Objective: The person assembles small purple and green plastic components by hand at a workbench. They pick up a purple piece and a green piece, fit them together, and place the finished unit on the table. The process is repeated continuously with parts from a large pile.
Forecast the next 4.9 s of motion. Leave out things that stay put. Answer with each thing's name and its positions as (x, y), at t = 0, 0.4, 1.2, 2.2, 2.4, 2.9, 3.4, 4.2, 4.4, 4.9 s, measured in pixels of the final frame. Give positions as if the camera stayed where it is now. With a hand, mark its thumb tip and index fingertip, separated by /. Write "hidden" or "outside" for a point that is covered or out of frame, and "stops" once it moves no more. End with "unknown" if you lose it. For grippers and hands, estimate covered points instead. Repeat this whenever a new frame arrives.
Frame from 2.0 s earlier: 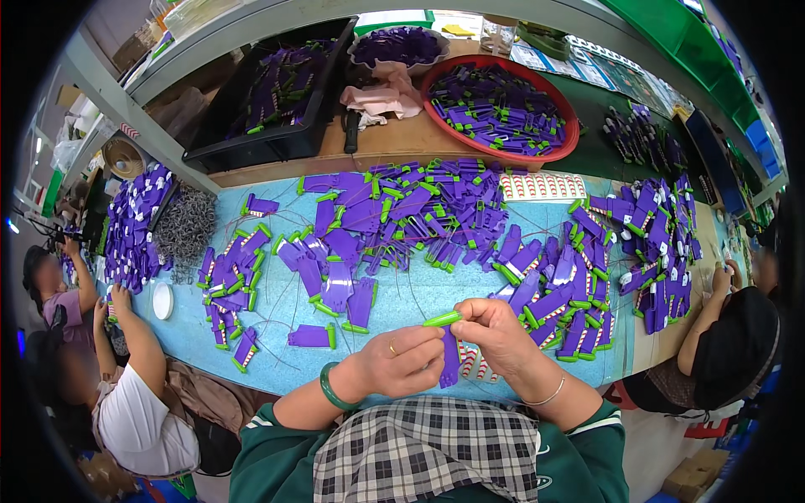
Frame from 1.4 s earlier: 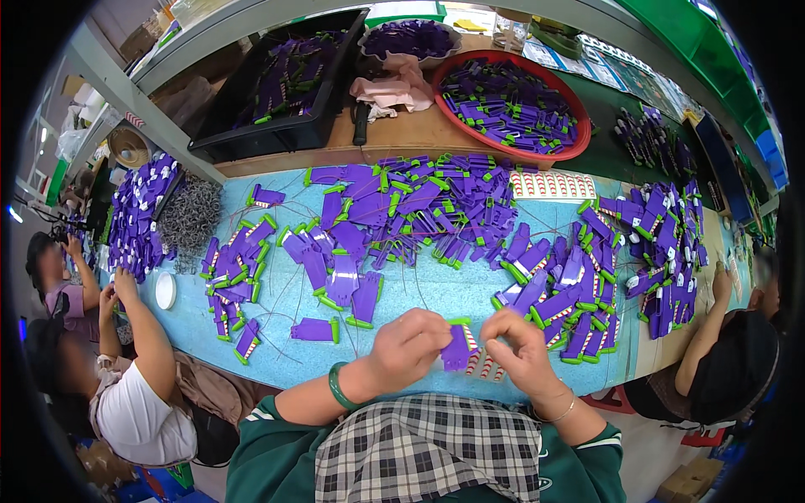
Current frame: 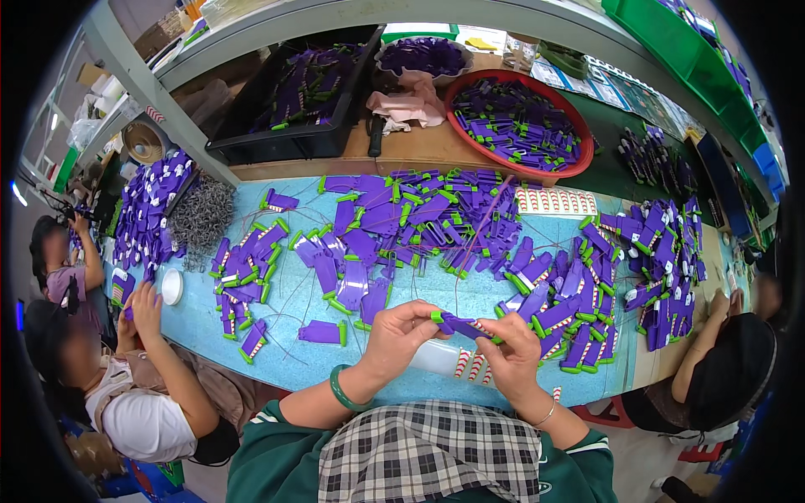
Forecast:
purple wing piece with green end: (468, 327) (470, 352) (417, 327) (447, 341) (448, 347) (550, 300) hidden hidden hidden hidden
purple wing piece with green end: (374, 299) (374, 299) (374, 299) (374, 299) (374, 299) (374, 292) (421, 326) (419, 323) (424, 310) (431, 312)
small purple part with green tip: (441, 322) (444, 353) hidden hidden hidden hidden hidden hidden hidden hidden
red and white striped sticker: hidden hidden hidden hidden hidden hidden (453, 360) (449, 324) stops
white sticker backing strip: (453, 361) (453, 361) (453, 361) (453, 361) (453, 361) (453, 361) (443, 363) (392, 351) stops
left hand: (435, 325)/(444, 314) (442, 353)/(448, 346) (418, 338)/(420, 331) (454, 350)/(453, 341) (462, 352)/(459, 350) (375, 312)/(368, 304) (428, 329)/(429, 319) (440, 337)/(442, 336) (432, 324)/(438, 301) (437, 334)/(448, 306)
right hand: (479, 339)/(480, 320) (484, 359)/(469, 342) (483, 293)/(489, 292) (455, 336)/(463, 330) (455, 341)/(464, 338) (510, 333)/(516, 316) (462, 352)/(458, 347) (451, 341)/(452, 324) (451, 332)/(455, 330) (448, 332)/(456, 331)

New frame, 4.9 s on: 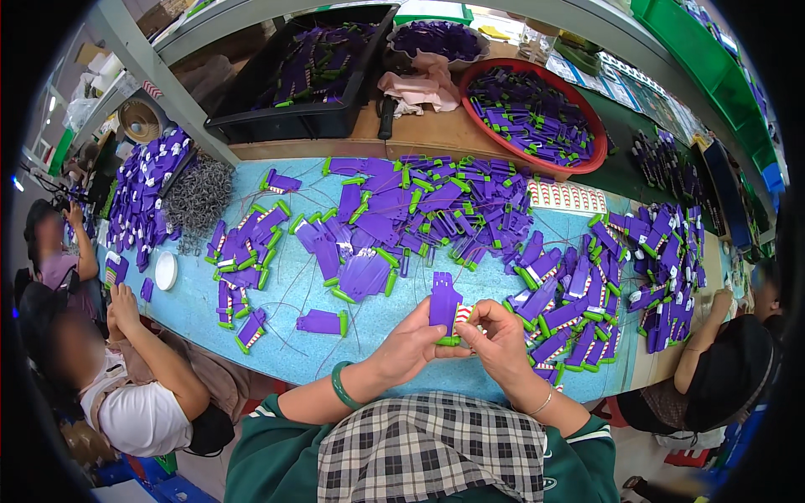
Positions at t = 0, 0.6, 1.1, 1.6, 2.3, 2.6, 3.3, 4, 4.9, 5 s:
purple wing piece with green end: (444, 306) (444, 312) (450, 321) (466, 340) (464, 340) (470, 357) (534, 296) (491, 311) (449, 336) (453, 344)
small purple part with green tip: hidden hidden hidden hidden hidden hidden hidden (460, 314) (458, 338) hidden
red and white striped sticker: (463, 314) (464, 322) (469, 327) (456, 338) hidden hidden (539, 295) (496, 309) (418, 289) (407, 286)
left hand: (446, 327)/(457, 298) (455, 341)/(462, 312) (462, 342)/(468, 321) (469, 335)/(464, 363) (446, 347)/(446, 355) (446, 355)/(452, 358) (468, 267)/(469, 258) (456, 323)/(460, 305) (453, 347)/(449, 337) (453, 351)/(449, 342)
right hand: (457, 326)/(465, 325) (456, 331)/(468, 330) (466, 329)/(478, 335) (446, 353)/(444, 331) (465, 321)/(471, 331) (453, 330)/(458, 353) (524, 306)/(524, 291) (486, 324)/(478, 304) (474, 342)/(469, 320) (463, 348)/(460, 338)

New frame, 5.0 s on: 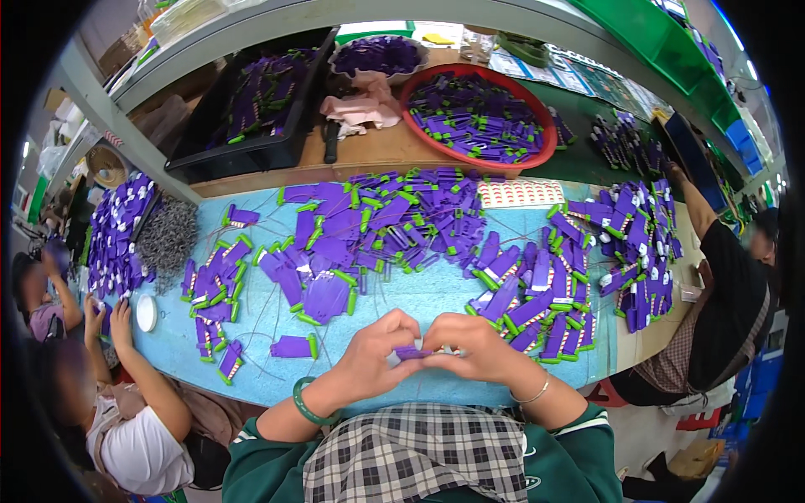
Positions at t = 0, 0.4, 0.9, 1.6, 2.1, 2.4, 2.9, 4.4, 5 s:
purple wing piece with green end: (410, 355) (291, 291) (405, 318) (427, 338) (452, 354) (546, 270) hidden hidden hidden
purple wing piece with green end: (328, 294) (328, 294) (328, 294) (328, 294) (328, 294) (322, 287) (374, 328) (401, 316) (408, 327)
red and white striped sticker: (362, 304) (314, 296) hidden hidden hidden hidden hidden hidden hidden
red and white striped sticker: hidden hidden hidden hidden hidden (443, 346) (438, 349) (429, 320) (433, 332)
small purple clip: hidden (478, 255) (441, 328) (435, 331) hidden hidden hidden hidden hidden
left hand: (421, 361)/(415, 352) (305, 287)/(306, 276) (410, 322)/(415, 323) (435, 348)/(428, 339) (444, 350)/(431, 332) (347, 308)/(323, 293) (357, 334)/(368, 306) (413, 334)/(422, 308) (430, 346)/(432, 328)
right hand: (430, 356)/(424, 347) (477, 278)/(478, 276) (451, 325)/(450, 320) (439, 331)/(447, 328) (464, 324)/(471, 323) (553, 274)/(559, 254) (446, 340)/(440, 336) (425, 337)/(432, 333) (433, 337)/(444, 338)

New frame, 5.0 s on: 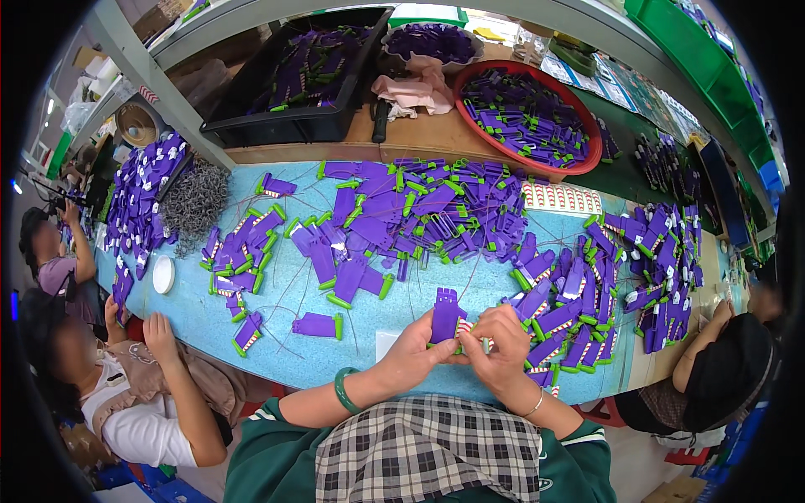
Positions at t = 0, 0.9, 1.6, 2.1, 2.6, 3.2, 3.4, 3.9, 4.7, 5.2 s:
purple wing piece with green end: (445, 318) (446, 334) (461, 358) (483, 317) (468, 313) (465, 318) (459, 319) (465, 331) (428, 322) (391, 291)
small purple part with green tip: hidden hidden hidden hidden (403, 273) (423, 303) (426, 298) (432, 328) hidden hidden
red and white striped sticker: (464, 326) (458, 327) hidden hidden (480, 310) (478, 318) (473, 321) (473, 326) (431, 311) (403, 300)
left hand: (460, 340)/(464, 321) (448, 336)/(444, 329) (441, 359)/(445, 362) (462, 324)/(454, 309) (408, 285)/(401, 273) (436, 320)/(429, 305) (434, 315)/(434, 296) (430, 334)/(432, 320) (429, 336)/(429, 331) (395, 285)/(407, 282)
right hand: (463, 331)/(474, 334) (481, 312)/(462, 298) (454, 338)/(453, 361) (480, 332)/(479, 322) (478, 329)/(471, 301) (471, 335)/(468, 311) (469, 332)/(466, 310) (479, 345)/(464, 320) (494, 279)/(499, 276) (518, 245)/(508, 236)

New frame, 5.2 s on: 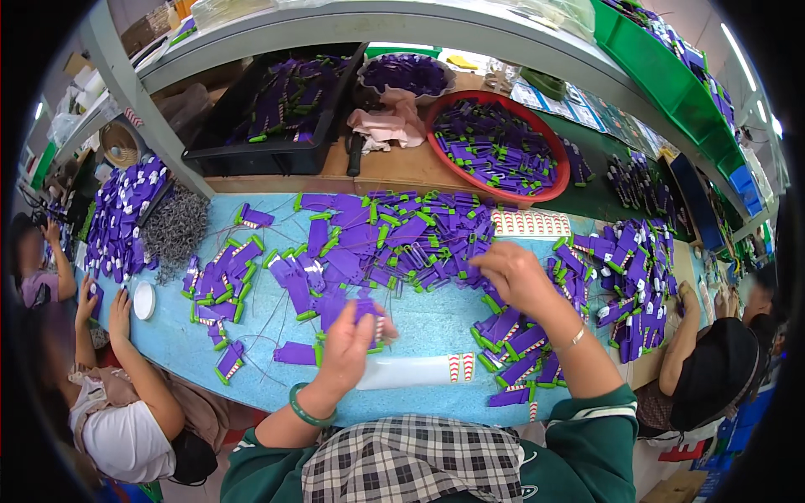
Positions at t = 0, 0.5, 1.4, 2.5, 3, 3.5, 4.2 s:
purple wing piece with green end: (367, 321) (426, 358) (550, 295) hidden hidden hidden hidden
purple wing piece with green end: (330, 311) (330, 311) (322, 303) (408, 346) (411, 339) (411, 342) (430, 369)
red and white striped sticker: (454, 368) (454, 368) (454, 368) (433, 344) (433, 340) (433, 344) (426, 366)
left hand: (371, 315)/(381, 311) (431, 368)/(427, 359) (336, 326)/(326, 311) (427, 354)/(429, 355) (416, 351)/(424, 324) (425, 359)/(431, 334) (433, 355)/(435, 383)
right hand: (487, 271)/(478, 263) (439, 356)/(435, 341) (549, 303)/(555, 288) (440, 354)/(444, 342) (427, 353)/(433, 350) (427, 356)/(435, 353) (414, 382)/(413, 347)

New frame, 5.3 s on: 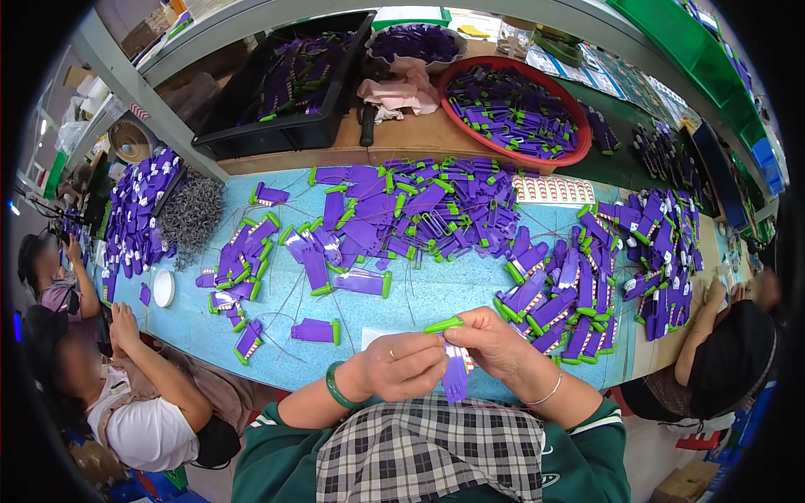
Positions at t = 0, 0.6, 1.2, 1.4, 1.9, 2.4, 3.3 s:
purple wing piece with green end: (453, 362) (472, 338) (465, 317) (465, 316) (458, 306) (459, 312) (433, 339)
small purple part with green tip: hidden hidden hidden (389, 260) (418, 291) (434, 305) hidden
red and white striped sticker: (467, 360) (473, 336) (479, 315) (478, 313) (472, 305) hidden hidden
left hand: (436, 356)/(439, 362) (460, 341)/(458, 332) (385, 257)/(386, 252) (383, 263)/(384, 256) (428, 307)/(426, 285) (435, 318)/(439, 299) (439, 344)/(439, 335)
right hand: (445, 329)/(445, 344) (473, 339)/(474, 321) (472, 332)/(461, 308) (471, 332)/(461, 309) (466, 324)/(460, 293) (470, 326)/(466, 304) (458, 342)/(449, 324)

